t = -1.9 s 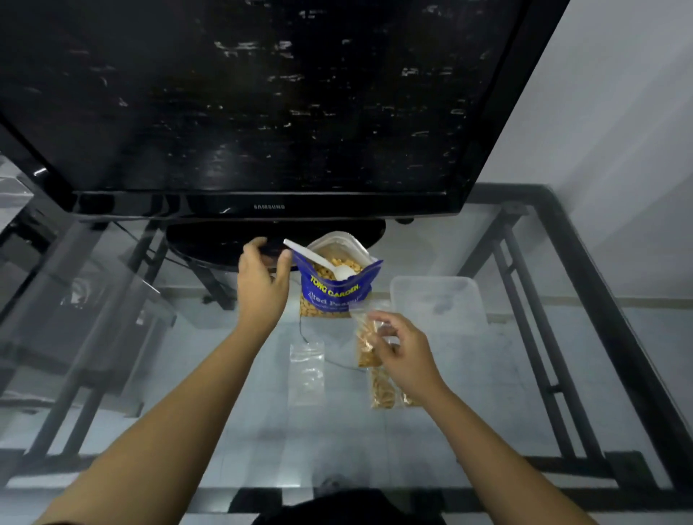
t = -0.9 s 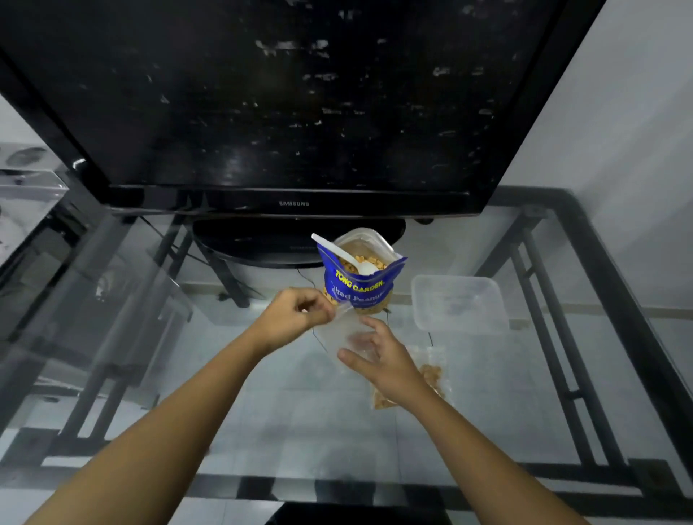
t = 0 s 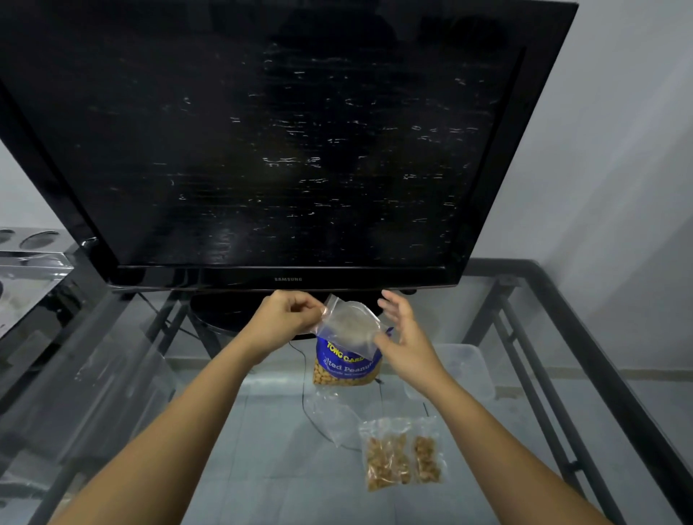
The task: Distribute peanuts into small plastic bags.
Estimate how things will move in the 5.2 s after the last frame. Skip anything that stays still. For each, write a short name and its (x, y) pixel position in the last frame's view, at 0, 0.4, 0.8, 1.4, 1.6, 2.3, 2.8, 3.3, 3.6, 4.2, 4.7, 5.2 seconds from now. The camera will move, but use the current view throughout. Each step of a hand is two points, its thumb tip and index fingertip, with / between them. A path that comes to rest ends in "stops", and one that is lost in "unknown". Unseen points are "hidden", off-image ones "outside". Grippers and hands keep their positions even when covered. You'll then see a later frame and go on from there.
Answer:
white plastic spoon: (335, 326) (335, 326) (335, 326) (347, 322) (331, 317) (334, 324) (316, 294) (331, 251) (348, 316) (342, 317) (317, 300) (360, 268)
small clear zip bag: (351, 324) (357, 314) (363, 313) (383, 324) (387, 325) (388, 320) (373, 310) (380, 302) (389, 316) (392, 317) (382, 308) (373, 301)
left hand: (323, 310)/(329, 313) (337, 309)/(345, 309) (335, 295)/(329, 288) (336, 301)/(338, 308) (332, 299)/(331, 305) (309, 299)/(317, 310) (288, 269)/(295, 275) (306, 222)/(312, 237) (338, 296)/(342, 306) (316, 300)/(324, 308) (283, 282)/(291, 288) (359, 244)/(358, 255)
right hand: (369, 329)/(378, 291) (337, 331)/(355, 287) (346, 326)/(361, 295) (367, 334)/(378, 318) (369, 333)/(380, 319) (369, 330)/(380, 316) (356, 331)/(368, 305) (361, 312)/(377, 296) (371, 320)/(385, 308) (375, 323)/(384, 311) (364, 328)/(377, 305) (352, 322)/(366, 294)

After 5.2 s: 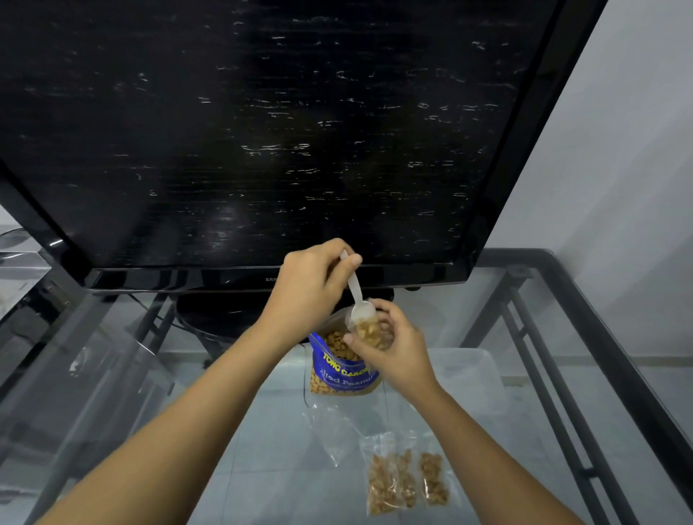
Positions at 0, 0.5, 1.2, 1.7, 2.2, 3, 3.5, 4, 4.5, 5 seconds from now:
white plastic spoon: (355, 288) (328, 289) (319, 373) stops
small clear zip bag: (371, 329) (395, 341) (380, 451) (368, 476) (385, 461) stops
small clear zip bag: (334, 433) (334, 433) (334, 433) (334, 433) (307, 440) (327, 391) (329, 360) (350, 340) (361, 346) (365, 334)
left hand: (356, 252)/(355, 264) (308, 242)/(312, 258) (307, 413)/(299, 393) (294, 415)/(293, 402) (281, 423)/(284, 410) (291, 356)/(313, 358) (301, 342)/(309, 322) (308, 320)/(311, 327) (331, 326)/(340, 326) (340, 312)/(341, 305)
right hand: (349, 337)/(366, 303) (386, 340)/(398, 325) (374, 462)/(373, 427) (362, 472)/(368, 440) (362, 487)/(373, 442) (341, 376)/(343, 351) (338, 358)/(360, 299) (389, 329)/(400, 293) (336, 362)/(351, 299) (347, 342)/(358, 308)

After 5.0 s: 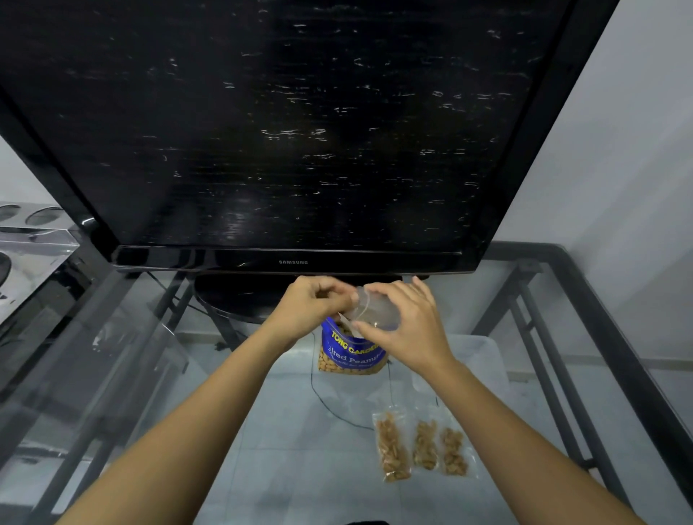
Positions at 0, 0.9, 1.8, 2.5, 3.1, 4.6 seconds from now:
white plastic spoon: (349, 324) (337, 312) (335, 310) (354, 269) (356, 310) (339, 268)
small clear zip bag: (372, 308) (401, 316) (404, 308) (371, 303) (395, 311) (376, 303)
left hand: (350, 290)/(351, 284) (337, 293)/(335, 301) (300, 287)/(306, 293) (351, 235)/(350, 247) (354, 302)/(356, 305) (324, 232)/(327, 245)
right hand: (355, 317)/(367, 287) (380, 323)/(391, 309) (384, 317)/(398, 295) (348, 309)/(366, 286) (377, 306)/(393, 292) (353, 311)/(373, 288)

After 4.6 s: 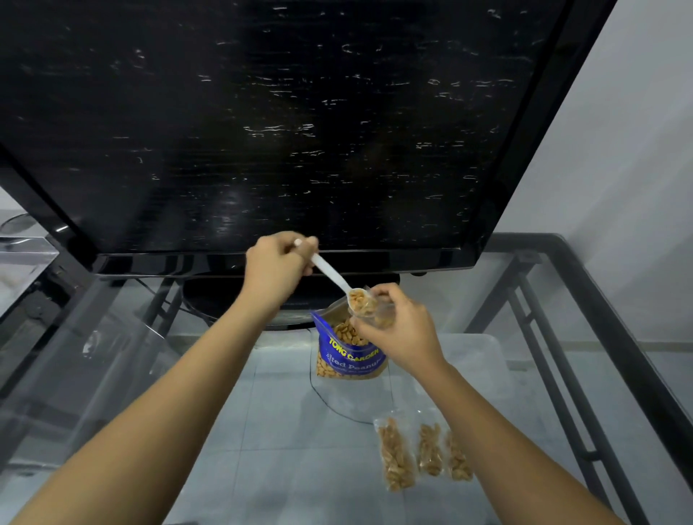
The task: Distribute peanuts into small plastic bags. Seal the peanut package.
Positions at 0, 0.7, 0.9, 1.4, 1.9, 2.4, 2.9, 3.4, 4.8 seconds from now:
white plastic spoon: (334, 275) (316, 254) (291, 330) (289, 409) (295, 420) stops
small clear zip bag: (375, 310) (373, 333) (366, 406) (373, 455) stops
left hand: (317, 237)/(320, 251) (278, 207)/(290, 227) (227, 312)/(242, 325) (294, 444)/(292, 432) (300, 483)/(297, 455) (312, 330)/(304, 295) (316, 323)/(325, 305) (322, 326)/(323, 315) (314, 324)/(313, 318)
right hand: (351, 319)/(370, 294) (373, 330)/(378, 314) (366, 402)/(363, 384) (369, 452)/(362, 428) (365, 464)/(373, 415) (381, 343)/(395, 301) (389, 334)/(387, 322) (389, 328)/(391, 324) (389, 328)/(391, 319)

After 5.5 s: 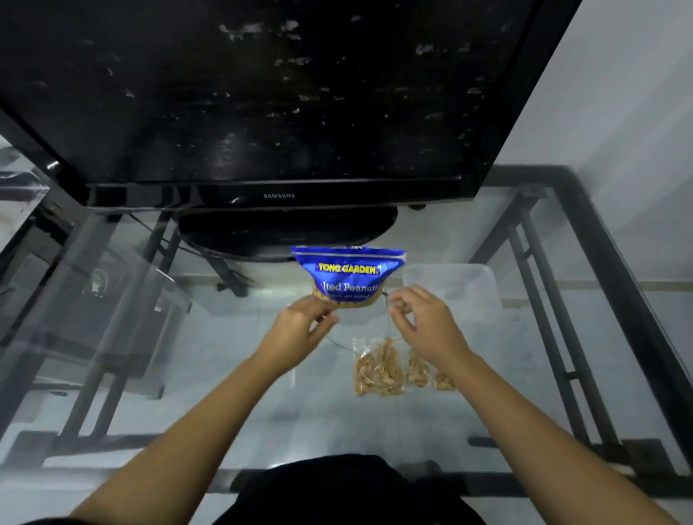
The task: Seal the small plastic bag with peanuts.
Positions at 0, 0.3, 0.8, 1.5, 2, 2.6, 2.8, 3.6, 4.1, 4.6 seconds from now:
small clear zip bag: (366, 368) (366, 368) (369, 368) (409, 340) (383, 337) (384, 339) (391, 339) (354, 363) (345, 379) (350, 400)
left hand: (336, 317)/(332, 311) (354, 342)/(354, 327) (362, 344)/(359, 342) (388, 345)/(393, 339) (357, 309)/(362, 305) (370, 298)/(368, 304) (367, 298)/(366, 306) (339, 354)/(342, 354) (336, 364)/(325, 363) (366, 353)/(365, 330)
right hand: (393, 306)/(389, 298) (382, 334)/(383, 321) (387, 343)/(386, 346) (421, 306)/(417, 307) (385, 305)/(384, 305) (384, 298)/(382, 299) (387, 298)/(386, 302) (384, 327)/(383, 319) (394, 342)/(401, 331) (389, 347)/(383, 332)

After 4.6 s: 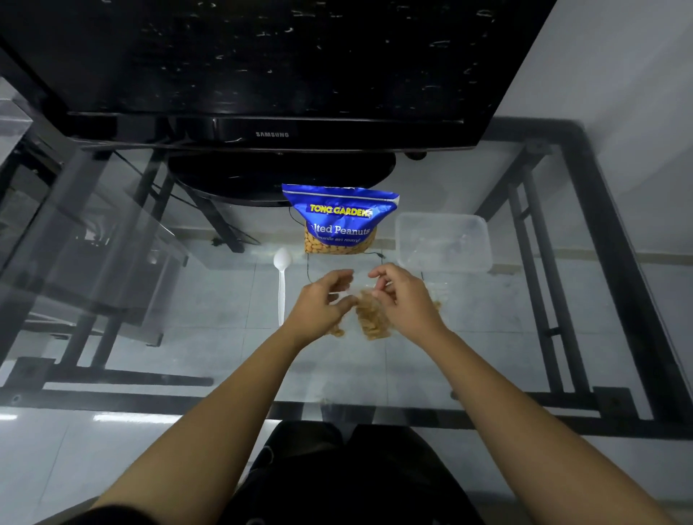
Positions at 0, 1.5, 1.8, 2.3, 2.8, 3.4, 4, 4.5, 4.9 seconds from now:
small clear zip bag: (378, 323) (378, 323) (378, 323) (378, 323) (374, 317) (373, 317) (398, 277) (396, 280) (394, 285)
small clear zip bag: (370, 310) (384, 237) (383, 245) (372, 262) (342, 323) (346, 320) (379, 332) stops
left hand: (353, 296)/(353, 275) (369, 200)/(372, 197) (369, 207)/(368, 213) (356, 255)/(355, 249) (343, 322)/(332, 320) (346, 321)/(332, 296) (384, 250)/(386, 244) (387, 246)/(379, 254) (381, 276)/(381, 277)
right hand: (375, 290)/(370, 276) (392, 191)/(391, 195) (390, 198)/(384, 206) (384, 220)/(381, 227) (387, 310)/(376, 282) (380, 297)/(379, 294) (406, 244)/(404, 245) (404, 241)/(401, 247) (404, 248)/(398, 251)

